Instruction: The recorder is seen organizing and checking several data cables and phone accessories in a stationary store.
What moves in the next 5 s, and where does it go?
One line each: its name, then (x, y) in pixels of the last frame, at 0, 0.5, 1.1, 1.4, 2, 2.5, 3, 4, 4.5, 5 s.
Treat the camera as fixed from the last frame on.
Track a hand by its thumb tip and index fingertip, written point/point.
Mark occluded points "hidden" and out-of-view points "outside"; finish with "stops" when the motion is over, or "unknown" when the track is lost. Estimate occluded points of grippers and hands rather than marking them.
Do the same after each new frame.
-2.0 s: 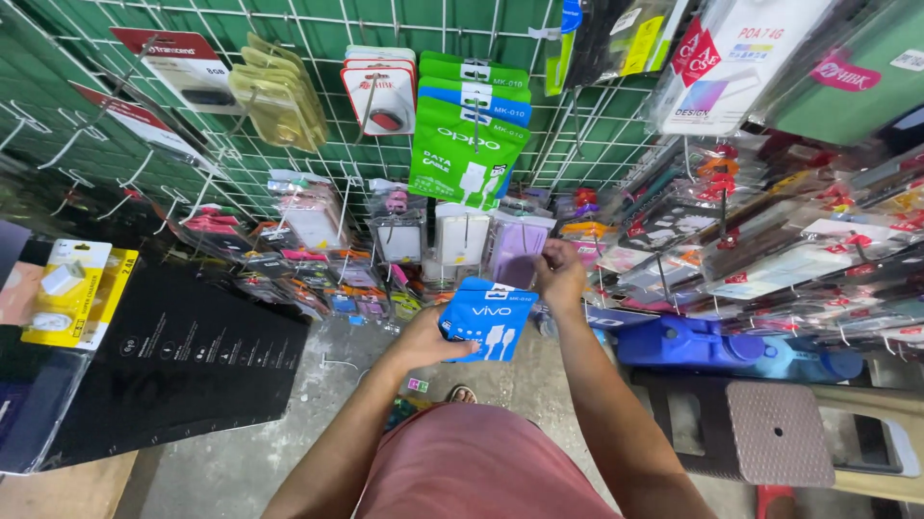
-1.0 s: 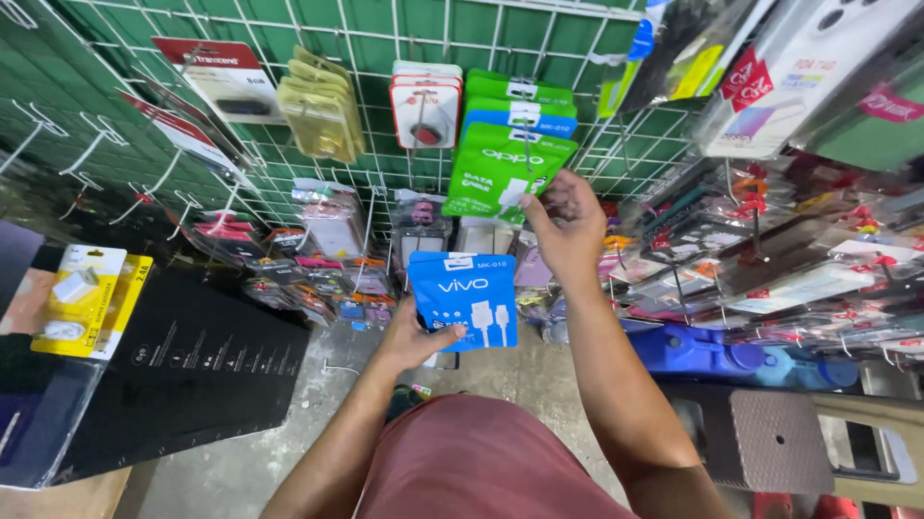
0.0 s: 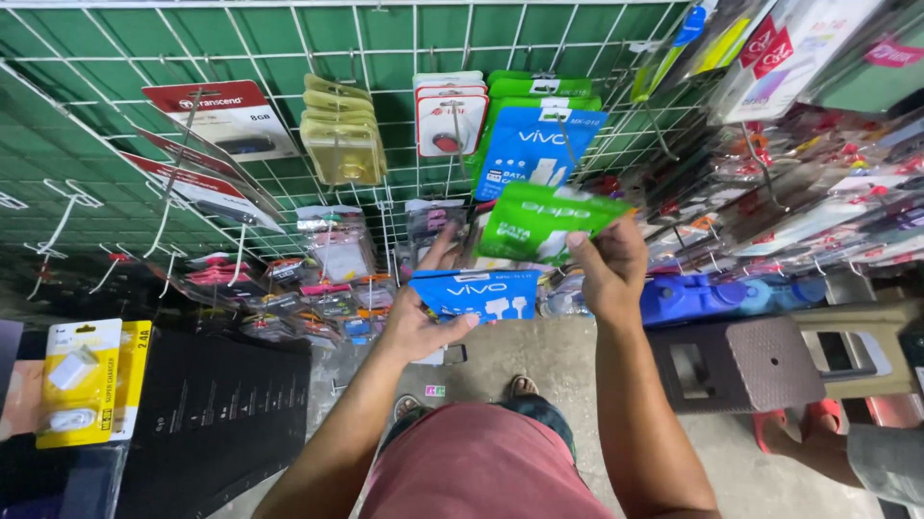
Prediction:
green Oppo data cable packet: (546, 226) (536, 250) (521, 249) (523, 251) (538, 263) (555, 255) (553, 253) (588, 221) (567, 186) (556, 160)
blue Vivo data cable packet: (534, 154) (534, 154) (570, 161) (563, 186) (666, 221) (655, 198) (632, 138) (679, 119) stops
blue Vivo data cable packet: (476, 297) (518, 291) (496, 297) (492, 295) (501, 300) (523, 296) (521, 299) (541, 296) (523, 304) (531, 287)
left hand: (477, 318)/(453, 231) (509, 313)/(500, 289) (491, 321)/(482, 304) (484, 320)/(476, 301) (491, 324)/(484, 299) (510, 321)/(503, 296) (509, 324)/(501, 303) (524, 323)/(517, 298) (511, 332)/(501, 305) (521, 323)/(513, 304)
right hand: (573, 235)/(583, 222) (589, 235)/(586, 215) (568, 182)/(580, 176) (567, 203)/(580, 200) (667, 224)/(678, 215) (654, 198)/(664, 195) (638, 135)/(647, 131) (606, 231)/(608, 213) (581, 196)/(583, 181) (593, 183)/(605, 167)

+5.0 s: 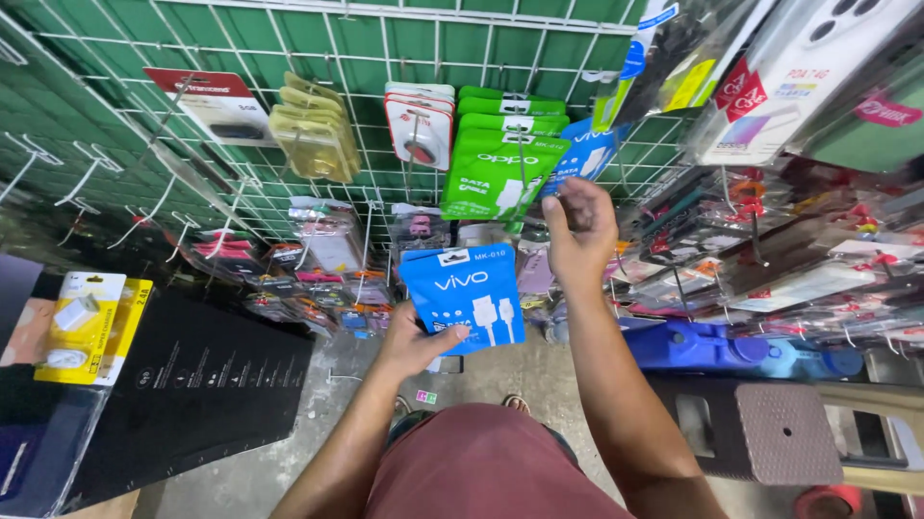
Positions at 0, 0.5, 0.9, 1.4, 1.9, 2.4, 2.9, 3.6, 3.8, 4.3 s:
blue Vivo data cable packet: (463, 296) (516, 272) (583, 248) (604, 224) (594, 164) (606, 140) stops
blue Vivo data cable packet: (411, 259) (444, 230) (472, 280) (464, 286) (476, 286) (528, 250) (560, 230) (559, 192) (563, 171) (555, 164)
left hand: (464, 331)/(461, 311) (508, 312)/(501, 293) (489, 307)/(489, 301) (472, 313)/(470, 314) (480, 312)/(480, 311) (532, 276)/(528, 259) (575, 256)/(572, 239) (552, 232)/(528, 196) (554, 231)/(526, 202) (582, 234)/(551, 167)
right hand: (549, 200)/(563, 186) (550, 280)/(558, 270) (606, 258)/(616, 251) (623, 232)/(632, 225) (618, 173)/(627, 173) (589, 257)/(597, 234) (626, 231)/(632, 224) (625, 194)/(633, 189) (630, 167)/(639, 167) (614, 170)/(618, 155)

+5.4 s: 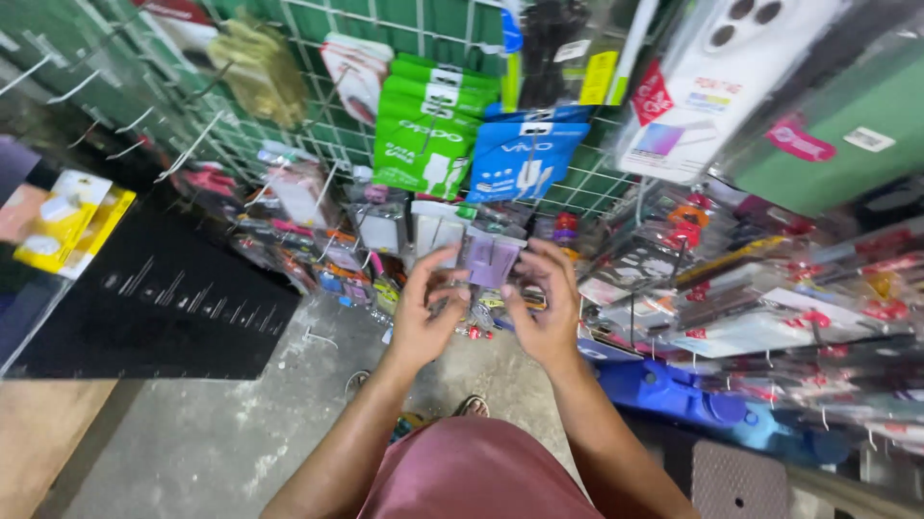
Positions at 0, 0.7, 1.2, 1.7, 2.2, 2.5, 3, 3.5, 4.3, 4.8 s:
left hand: (464, 299)/(453, 253) (189, 396)/(193, 380) outside/(3, 444) outside outside outside outside outside outside outside
right hand: (511, 285)/(529, 254) (268, 370)/(261, 343) (85, 407)/(80, 373) outside outside outside outside outside outside outside

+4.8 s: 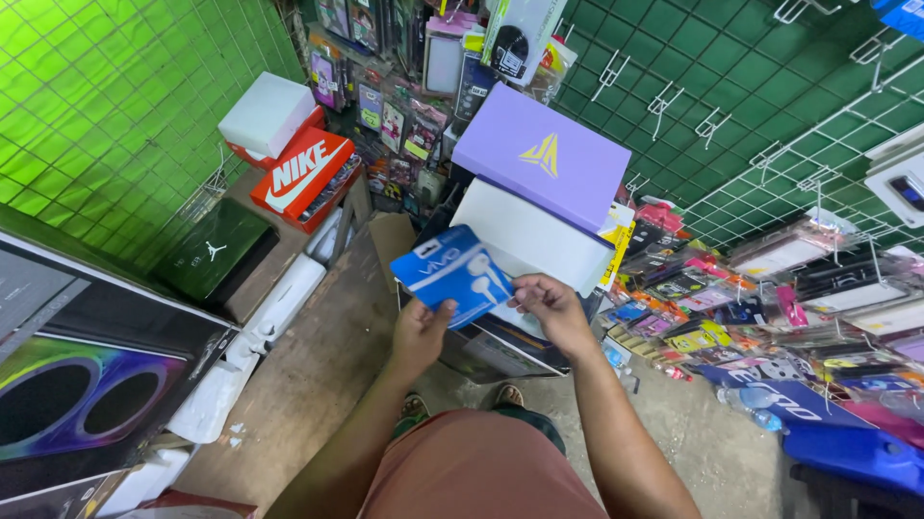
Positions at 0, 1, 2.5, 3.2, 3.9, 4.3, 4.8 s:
blue Vivo earphone packet: (452, 277) (415, 280) (414, 280) (516, 313) (753, 462) (812, 494) (859, 501)
blue Vivo data cable packet: (517, 317) (501, 294) (555, 293) (626, 375) outside outside outside
left hand: (449, 305)/(455, 293) (414, 303)/(418, 294) (417, 304)/(420, 303) (516, 340)/(519, 323) outside outside outside
right hand: (517, 298)/(513, 287) (507, 321)/(516, 282) (571, 308)/(579, 271) (665, 356)/(671, 346) outside outside outside

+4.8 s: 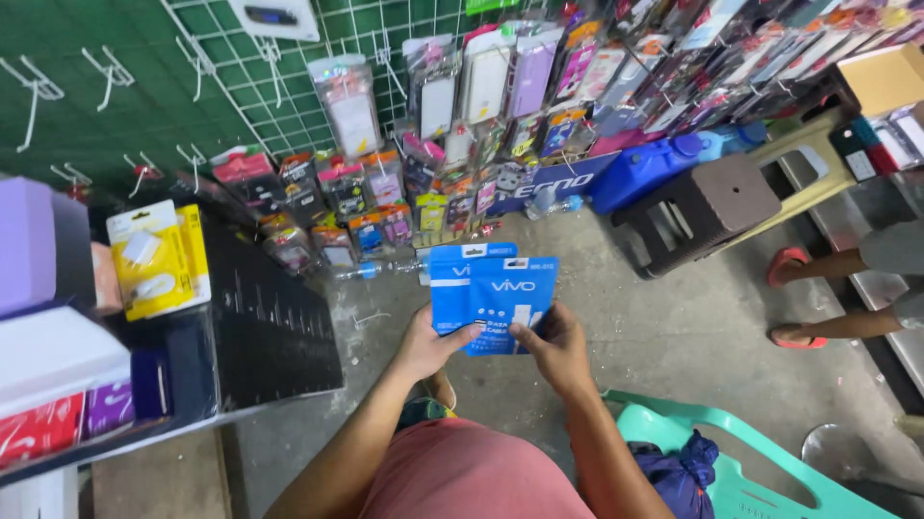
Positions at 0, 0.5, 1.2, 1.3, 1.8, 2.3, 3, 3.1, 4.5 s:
blue Vivo earphone packet: (452, 281) (490, 193) (482, 108) (483, 100) (503, 90) (513, 90) (501, 93) (498, 92) outside
blue Vivo data cable packet: (511, 304) (577, 128) outside outside outside outside outside outside outside
left hand: (476, 330)/(474, 307) (516, 213)/(513, 197) (529, 102)/(525, 92) (533, 91)/(529, 83) (546, 64)/(538, 63) (556, 64)/(546, 62) (545, 67)/(537, 66) (542, 67)/(532, 64) outside
right hand: (512, 326)/(522, 305) (548, 220)/(557, 202) (569, 105)/(568, 94) (574, 88)/(572, 80) (623, 13)/(615, 10) outside outside outside outside

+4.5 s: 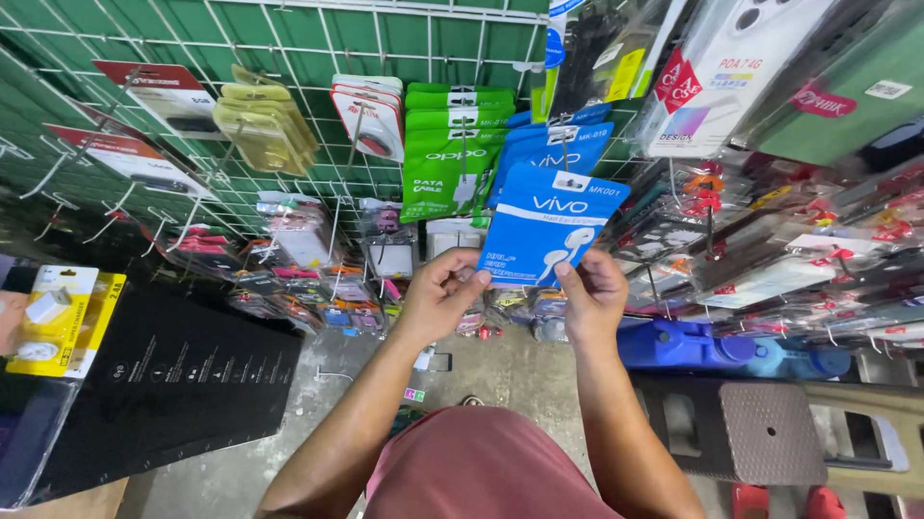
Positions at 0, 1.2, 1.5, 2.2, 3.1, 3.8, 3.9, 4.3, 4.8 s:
blue Vivo earphone packet: (549, 225) (523, 156) (523, 156) (523, 156) hidden hidden hidden hidden hidden
left hand: (486, 278)/(488, 265) (467, 295)/(469, 269) (423, 317)/(420, 292) (141, 495)/(136, 469) outside outside outside outside outside
right hand: (561, 265)/(568, 251) (557, 244)/(584, 217) (489, 288)/(495, 262) (173, 493)/(158, 451) outside outside outside outside outside

